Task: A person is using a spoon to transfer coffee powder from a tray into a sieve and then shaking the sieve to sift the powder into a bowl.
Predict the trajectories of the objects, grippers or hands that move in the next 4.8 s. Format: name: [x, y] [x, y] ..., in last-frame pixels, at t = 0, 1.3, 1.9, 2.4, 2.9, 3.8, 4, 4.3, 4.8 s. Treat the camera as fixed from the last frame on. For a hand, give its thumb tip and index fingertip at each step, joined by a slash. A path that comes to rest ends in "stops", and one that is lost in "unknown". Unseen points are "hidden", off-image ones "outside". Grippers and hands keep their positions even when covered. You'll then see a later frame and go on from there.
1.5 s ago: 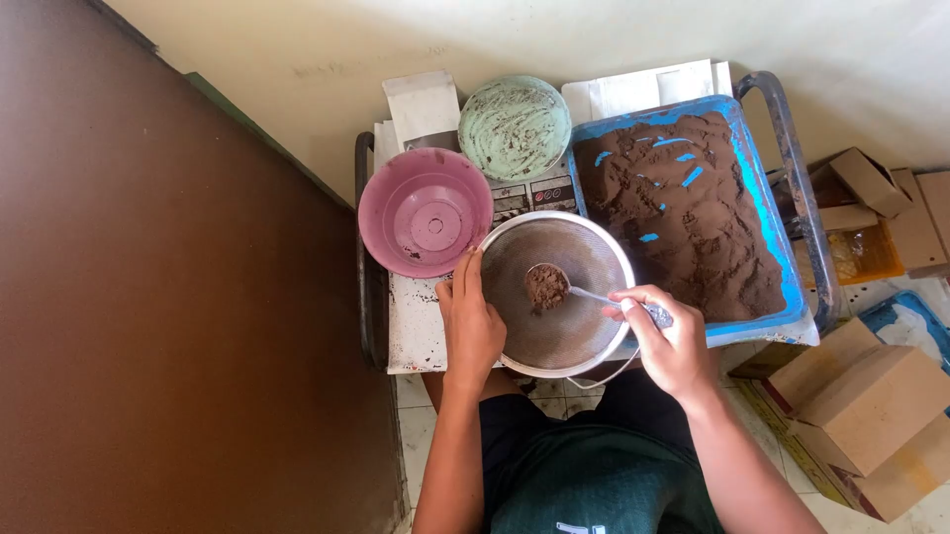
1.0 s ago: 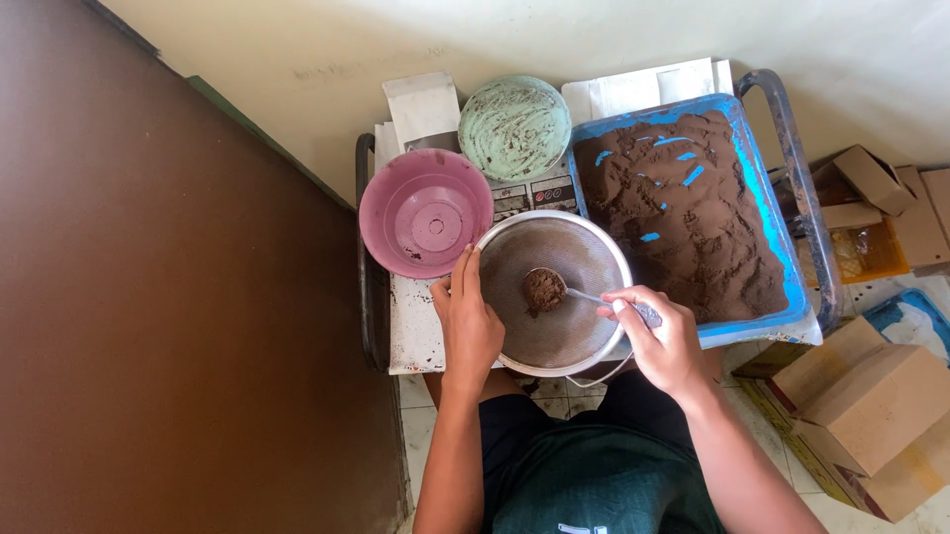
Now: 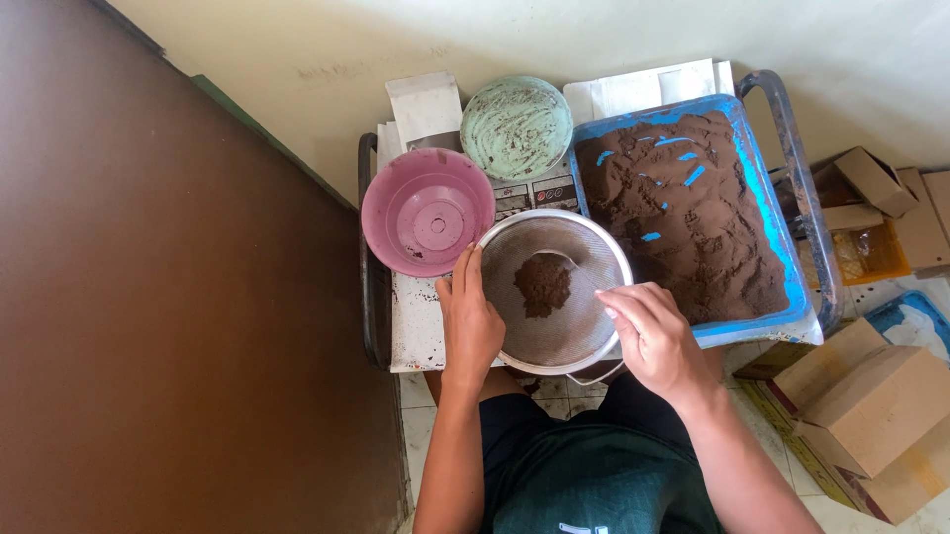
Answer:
metal spoon: [582, 274] [630, 239] [738, 235] [729, 217] [730, 211] [750, 135] [750, 140] [753, 153] [768, 176]
right hand: [609, 306]/[593, 295] [667, 288]/[650, 272] [770, 258]/[754, 243] [782, 220]/[760, 212] [794, 208]/[779, 202] [776, 150]/[763, 153] [782, 157]/[761, 151] [792, 171]/[768, 168] [806, 202]/[784, 195]

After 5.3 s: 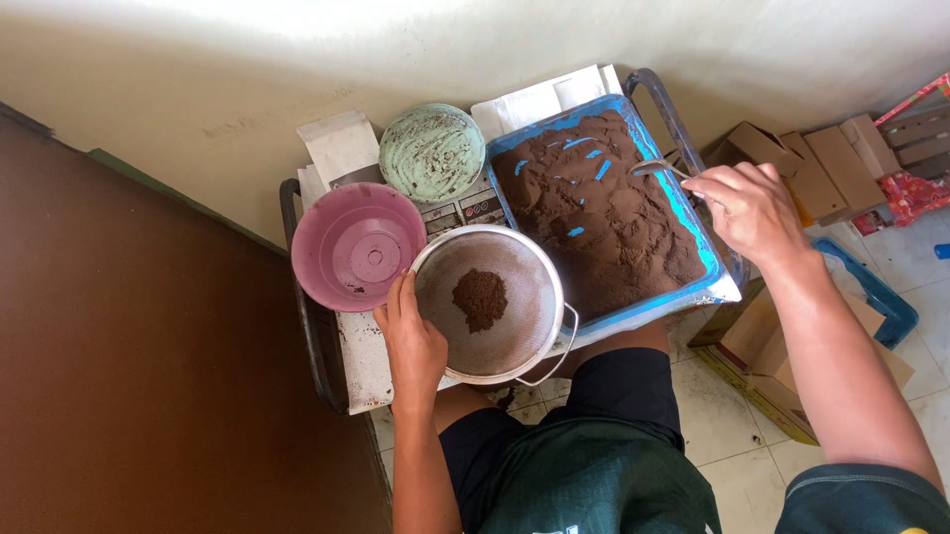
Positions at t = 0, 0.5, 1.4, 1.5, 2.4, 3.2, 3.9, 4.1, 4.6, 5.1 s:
metal spoon: [672, 171] [679, 187] [704, 231] [705, 234] [694, 252] [710, 276] [699, 263] [694, 267] [662, 265] [665, 243]
right hand: [706, 192]/[688, 185] [713, 217]/[693, 205] [735, 263]/[720, 249] [736, 267]/[723, 256] [712, 279]/[697, 272] [741, 321]/[725, 309] [727, 305]/[718, 294] [722, 309]/[713, 298] [687, 289]/[673, 286] [698, 275]/[682, 270]

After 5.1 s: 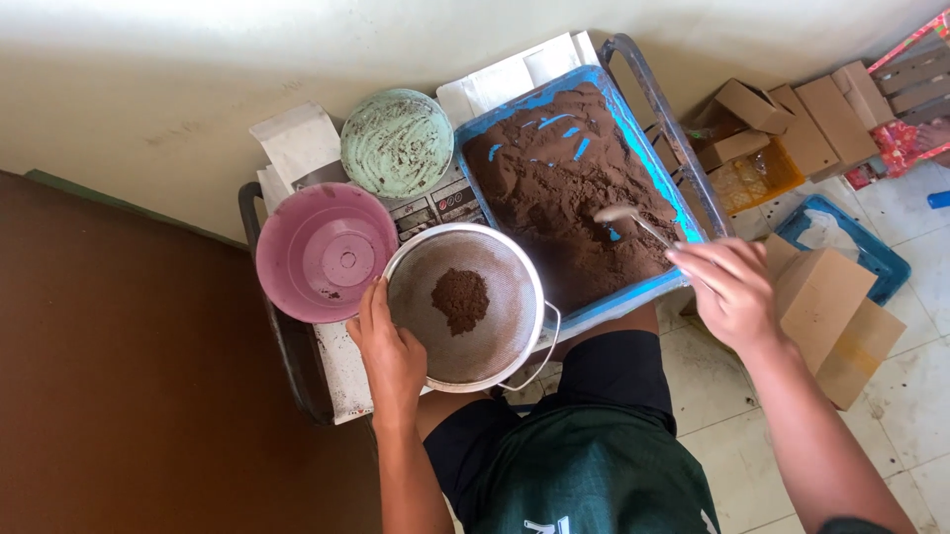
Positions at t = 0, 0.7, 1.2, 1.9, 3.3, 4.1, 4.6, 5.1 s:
metal spoon: [649, 228] [589, 205] [625, 280] [553, 191] [542, 182] [594, 194] [544, 178] [573, 137]
right hand: [683, 260]/[667, 256] [616, 226]/[602, 226] [670, 306]/[655, 304] [584, 206]/[574, 204] [572, 195]/[562, 193] [631, 204]/[621, 199] [564, 180]/[555, 182] [586, 138]/[578, 141]

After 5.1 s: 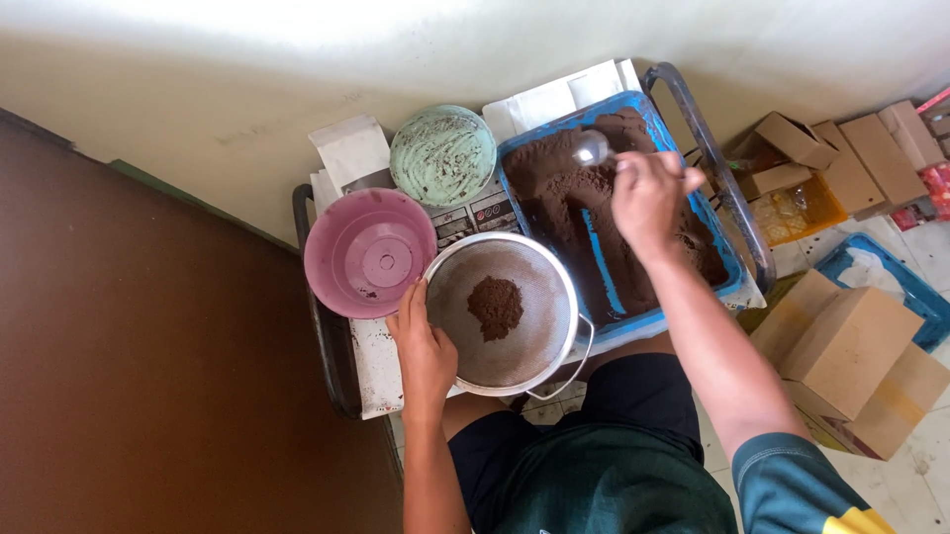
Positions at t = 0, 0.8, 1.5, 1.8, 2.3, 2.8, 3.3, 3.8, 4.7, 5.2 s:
metal spoon: [613, 157] [666, 252] [650, 187] [595, 231] [652, 156] [701, 226] [648, 177] [713, 233] [637, 184] [652, 168]
right hand: [626, 159]/[617, 161] [710, 267]/[703, 254] [692, 201]/[680, 200] [621, 239]/[608, 237] [692, 175]/[679, 165] [745, 244]/[740, 233] [671, 195]/[664, 186] [743, 261]/[724, 254] [649, 200]/[641, 202] [668, 185]/[650, 178]

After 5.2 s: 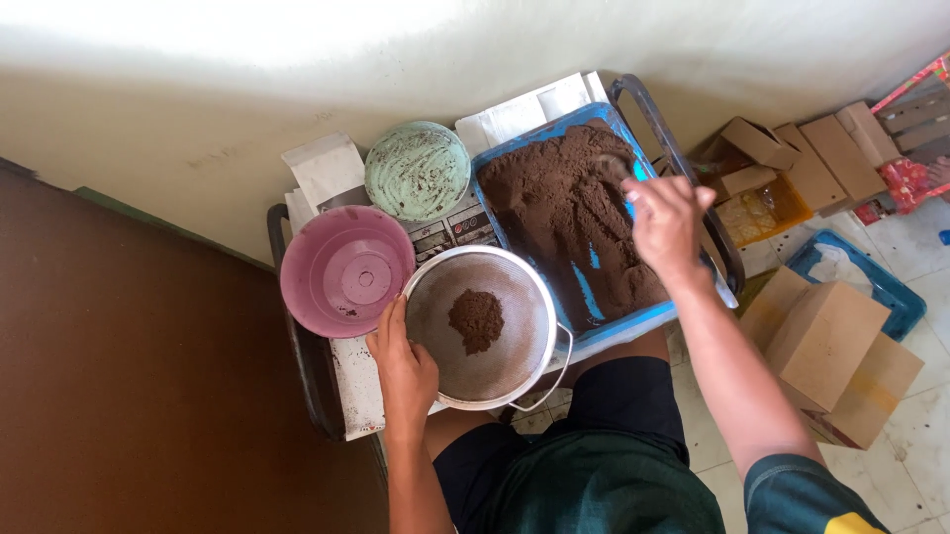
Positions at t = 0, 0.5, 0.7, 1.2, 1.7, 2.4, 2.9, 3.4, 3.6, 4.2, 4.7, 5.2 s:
metal spoon: [623, 175] [609, 184] [639, 187] [573, 230] [605, 210] [617, 172] [599, 158] [564, 176] [569, 165] [648, 244] [652, 222] [656, 219]
left hand: [410, 350]/[405, 295] [408, 352]/[405, 296] [412, 349]/[405, 296] [411, 350]/[406, 295] [412, 349]/[406, 295] [414, 352]/[406, 295] [414, 352]/[406, 297] [416, 353]/[410, 297] [418, 355]/[410, 298] [411, 352]/[400, 297] [412, 356]/[385, 325] [402, 368]/[382, 342]
right hand: [639, 191]/[622, 185] [629, 211]/[619, 210] [657, 214]/[645, 209] [592, 250]/[581, 251] [624, 226]/[608, 228] [626, 190]/[616, 185] [617, 183]/[606, 176] [581, 193]/[571, 187] [592, 182]/[580, 177] [688, 244]/[683, 231] [706, 211]/[710, 186] [719, 219]/[729, 191]

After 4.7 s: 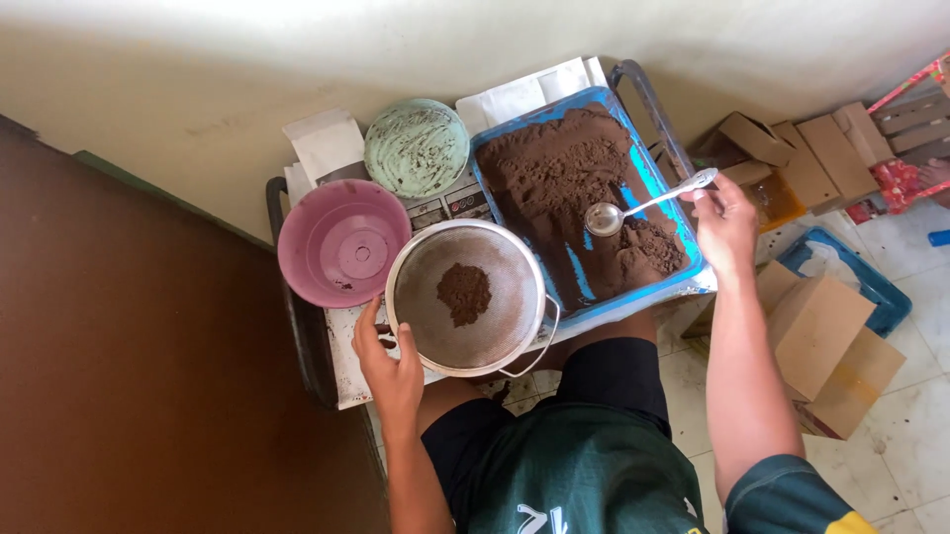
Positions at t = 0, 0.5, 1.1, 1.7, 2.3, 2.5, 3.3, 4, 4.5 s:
left hand: [406, 330]/[380, 298] [395, 341]/[376, 315] [385, 358]/[371, 332] [382, 353]/[369, 328] [506, 304]/[496, 227] [488, 292]/[468, 243] [557, 318]/[538, 270] [398, 316]/[373, 294] [393, 326]/[368, 285]
right hand: [701, 197]/[707, 173] [714, 206]/[726, 179] [709, 190]/[661, 200] [638, 199]/[561, 212] [600, 203]/[509, 176] [608, 189]/[523, 155] [631, 192]/[556, 149] [524, 304]/[536, 266] [527, 316]/[529, 247]

